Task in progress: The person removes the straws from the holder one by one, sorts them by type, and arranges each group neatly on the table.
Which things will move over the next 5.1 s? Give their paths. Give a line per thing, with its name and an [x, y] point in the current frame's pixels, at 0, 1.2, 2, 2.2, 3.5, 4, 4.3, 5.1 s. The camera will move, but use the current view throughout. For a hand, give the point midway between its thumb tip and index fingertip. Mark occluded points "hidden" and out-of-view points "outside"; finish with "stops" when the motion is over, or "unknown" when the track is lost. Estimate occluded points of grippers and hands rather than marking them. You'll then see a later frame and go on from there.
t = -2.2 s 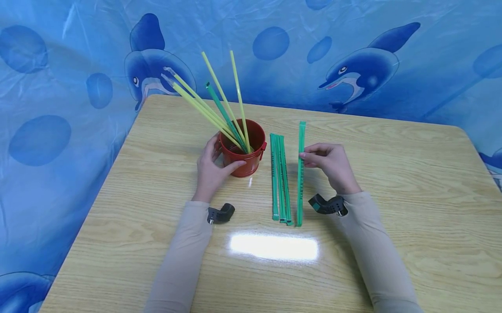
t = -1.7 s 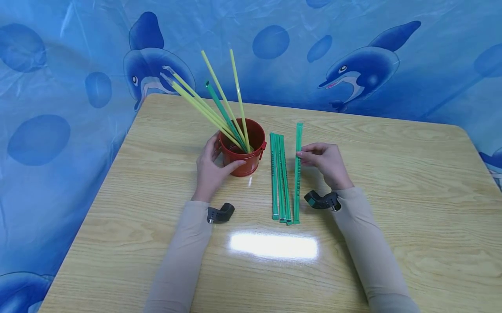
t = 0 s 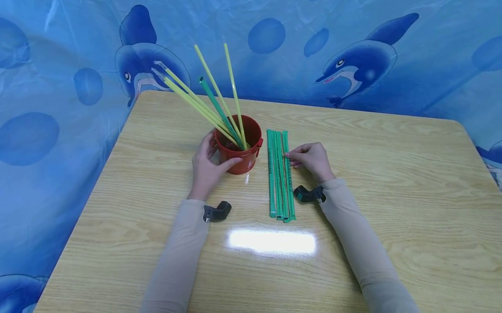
green wrapped straw: [289, 175] [288, 176] [289, 175] [288, 175] [286, 208] stops
right hand: [291, 154] [291, 155] [291, 155] [291, 155] [294, 153] [295, 149] [291, 144] [267, 121]

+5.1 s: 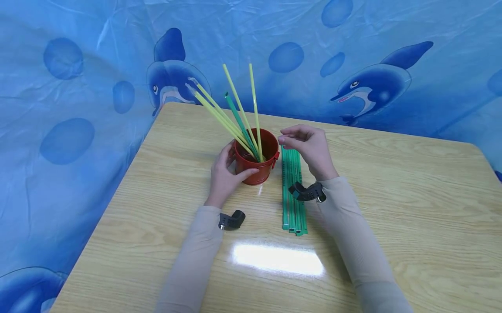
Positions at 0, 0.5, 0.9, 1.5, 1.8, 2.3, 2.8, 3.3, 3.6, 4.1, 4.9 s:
green wrapped straw: [242, 127] [242, 127] [242, 127] [240, 128] [240, 128] [243, 124] [256, 118] [270, 113] [289, 109] [302, 109] [323, 114]
right hand: [284, 134] [261, 128] [252, 126] [249, 133] [247, 135] [250, 133] [260, 125] [275, 117] [291, 114] [305, 113] [327, 117]

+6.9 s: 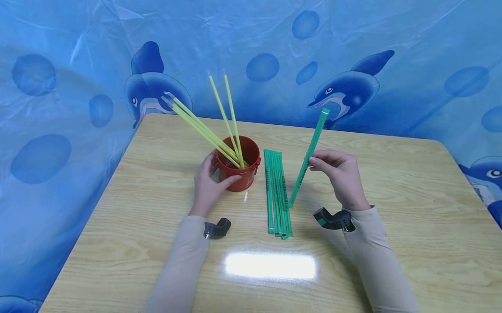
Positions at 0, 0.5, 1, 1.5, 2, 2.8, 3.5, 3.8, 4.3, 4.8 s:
green wrapped straw: [308, 159] [306, 170] [301, 183] [295, 188] stops
right hand: [313, 157] [312, 166] [306, 174] [301, 180] [296, 182] stops

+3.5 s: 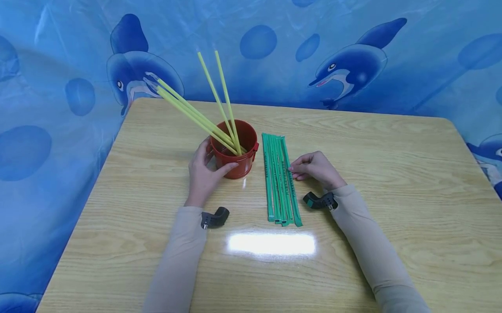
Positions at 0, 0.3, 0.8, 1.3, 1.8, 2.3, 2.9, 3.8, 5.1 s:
green wrapped straw: [291, 179] [293, 179] [293, 179] [293, 178] [292, 179] [292, 179] [290, 179] [282, 199] [282, 199]
right hand: [295, 167] [295, 168] [295, 168] [295, 167] [295, 167] [295, 167] [296, 168] [278, 133] [233, 113]

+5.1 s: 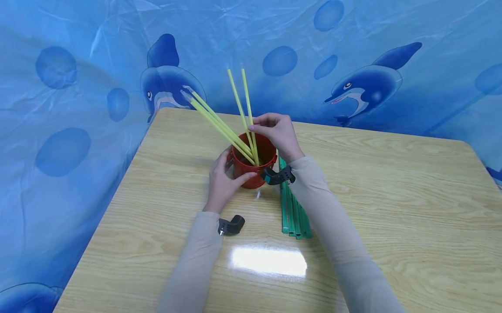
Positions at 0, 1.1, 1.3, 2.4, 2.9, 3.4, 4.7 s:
yellow wrapped straw: [250, 117] [259, 111] [262, 108] [294, 95] [321, 90] [339, 106] [351, 152]
right hand: [255, 124] [261, 118] [264, 115] [294, 103] [317, 103] [337, 114] [353, 154]

